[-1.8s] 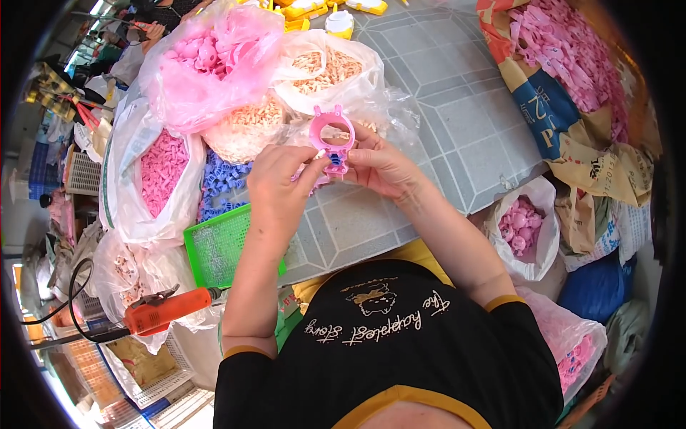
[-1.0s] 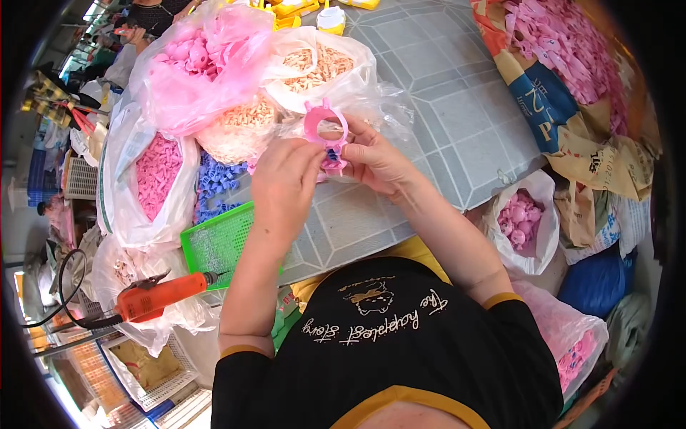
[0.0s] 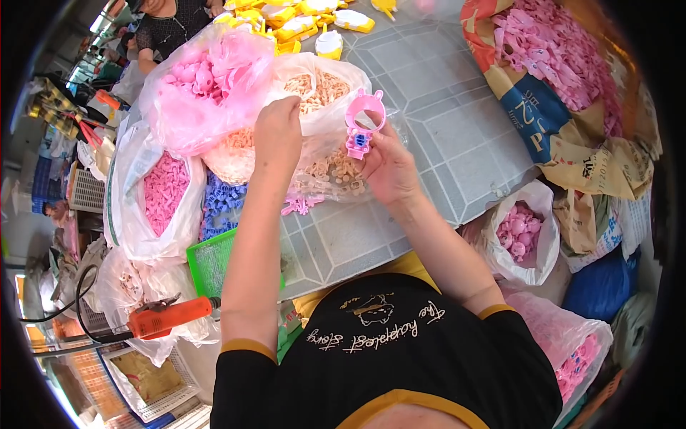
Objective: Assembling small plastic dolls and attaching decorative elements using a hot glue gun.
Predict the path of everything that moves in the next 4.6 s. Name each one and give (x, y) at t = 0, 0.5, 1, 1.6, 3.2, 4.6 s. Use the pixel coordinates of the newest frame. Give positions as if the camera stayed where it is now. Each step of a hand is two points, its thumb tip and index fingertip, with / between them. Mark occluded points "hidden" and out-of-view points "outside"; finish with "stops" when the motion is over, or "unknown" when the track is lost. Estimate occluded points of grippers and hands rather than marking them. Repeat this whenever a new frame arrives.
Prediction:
pink doll body shell: (362, 124) (364, 122) (338, 143) (330, 169) (323, 177) (373, 207)
small beige ring piece: (353, 131) (353, 128) (329, 152) hidden (319, 187) hidden
small beige ring piece: hidden hidden (308, 148) (330, 166) (336, 178) hidden
left hand: (296, 107)/(294, 99) (311, 105)/(310, 98) (302, 151)/(307, 135) (316, 168)/(317, 155) (294, 203)/(289, 190) (288, 207)/(284, 200)
right hand: (378, 131)/(367, 109) (382, 128)/(366, 107) (355, 145)/(337, 122) (341, 157)/(317, 149) (334, 164)/(314, 150) (368, 221)/(369, 196)

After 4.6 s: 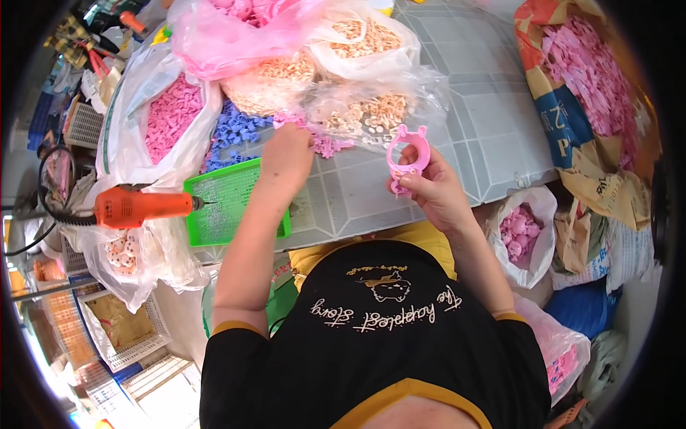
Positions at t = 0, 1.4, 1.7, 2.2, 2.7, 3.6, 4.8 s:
pink doll body shell: (406, 163) (373, 216) (365, 218) (388, 167) (385, 163) (377, 191) (379, 147)
small pink plastic piece: hidden hidden hidden hidden (317, 142) (382, 173) hidden
left hand: (307, 151)/(304, 142) (369, 186)/(373, 180) (363, 181)/(364, 172) (279, 145)/(274, 144) (318, 146)/(309, 145) (372, 184)/(379, 175) (341, 258)/(344, 243)
right hand: (400, 175)/(402, 152) (388, 213)/(388, 202) (385, 213)/(377, 196) (401, 173)/(390, 148) (400, 171)/(396, 141) (394, 209)/(380, 193) (387, 156)/(371, 143)

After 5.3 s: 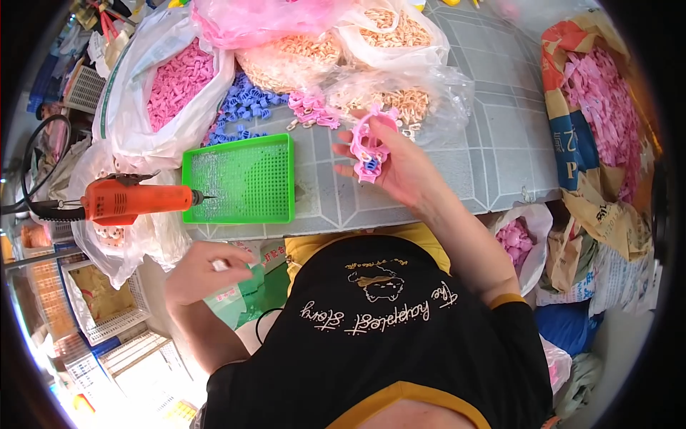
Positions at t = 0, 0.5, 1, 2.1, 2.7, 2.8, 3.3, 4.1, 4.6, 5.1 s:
pink doll body shell: (370, 147) (352, 157) (330, 160) (322, 163) stops
orange electric screwdriver: (137, 199) (152, 202) (173, 189) (205, 212) (225, 201) (230, 198) (182, 178) (194, 154) (193, 153) (197, 205)
left hand: (246, 279)/(251, 269) (191, 202)/(182, 169) (209, 186)/(203, 164) (273, 202)/(266, 177) (292, 185)/(284, 171) (297, 183)/(288, 171) (246, 160)/(236, 134) (234, 143)/(226, 124) (238, 141)/(227, 128) (282, 175)/(277, 164)
right hand: (371, 124)/(350, 121) (347, 136)/(339, 138) (327, 141)/(321, 143) (322, 146)/(315, 142) (323, 147)/(315, 143) (323, 146)/(315, 143) (323, 147)/(317, 142) (325, 144)/(317, 142) stops

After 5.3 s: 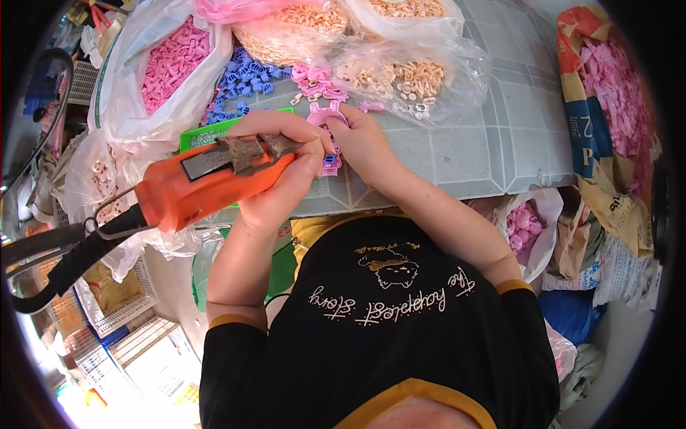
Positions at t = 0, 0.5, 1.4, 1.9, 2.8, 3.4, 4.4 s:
pink doll body shell: (330, 136) (332, 110) (389, 151) (459, 129) (453, 124) (442, 133) (412, 117)
orange electric screwdriver: (220, 177) (280, 179) (181, 213) stops
small beige ring piece: hidden hidden (375, 159) (445, 128) (440, 123) (427, 135) hidden
small beige ring piece: hidden hidden (396, 169) (464, 144) (456, 139) (444, 149) hidden
left hand: (313, 159)/(306, 131) (343, 163)/(336, 155) (245, 107)/(305, 100) (410, 94)/(419, 88) (410, 94)/(416, 88) (384, 80)/(389, 63) (143, 195)/(143, 187)
right hand: (328, 120)/(317, 119) (330, 117)/(319, 117) (417, 138)/(384, 118) (499, 132)/(448, 104) (493, 128)/(449, 104) (481, 134)/(438, 114) (449, 109)/(403, 100)

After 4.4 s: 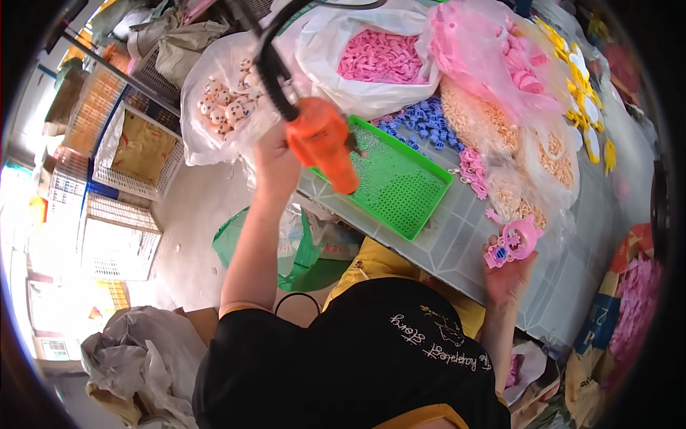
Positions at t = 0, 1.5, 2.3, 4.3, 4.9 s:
pink doll body shell: (512, 242) (488, 208) (524, 220) (514, 227) (516, 227)
small beige connector piece: hidden (373, 115) (542, 217) hidden hidden
left hand: (311, 130)/(314, 124) (363, 116)/(366, 110) (532, 211)/(542, 207) (463, 81)/(460, 77) (409, 73)/(401, 72)
right hand: (538, 253)/(513, 227) (521, 209)/(498, 193) (533, 224)/(524, 203) (534, 237)/(521, 207) (537, 232)/(519, 209)

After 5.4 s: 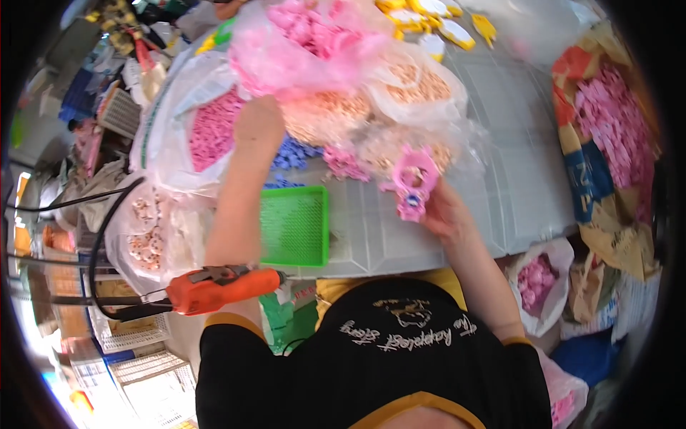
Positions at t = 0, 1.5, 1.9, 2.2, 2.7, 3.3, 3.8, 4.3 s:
pink doll body shell: (414, 184) (400, 188) (399, 187) (401, 185) (404, 184) (403, 193) (402, 194) (409, 191)
doll head with painted face: hidden hidden (317, 160) (359, 162) (389, 159) (402, 173) (401, 176) (414, 174)
left hand: (271, 108)/(266, 109) (132, 222)/(119, 217) (304, 178)/(304, 140) (361, 187)/(364, 143) (382, 178)/(383, 138) (391, 190)/(401, 157) (391, 192)/(399, 157) (401, 190)/(404, 157)
right hand: (435, 170)/(406, 165) (416, 172)/(384, 170) (422, 171)/(389, 168) (426, 168)/(390, 165) (427, 167)/(393, 160) (426, 169)/(394, 158) (424, 173)/(392, 157) (434, 176)/(397, 155)

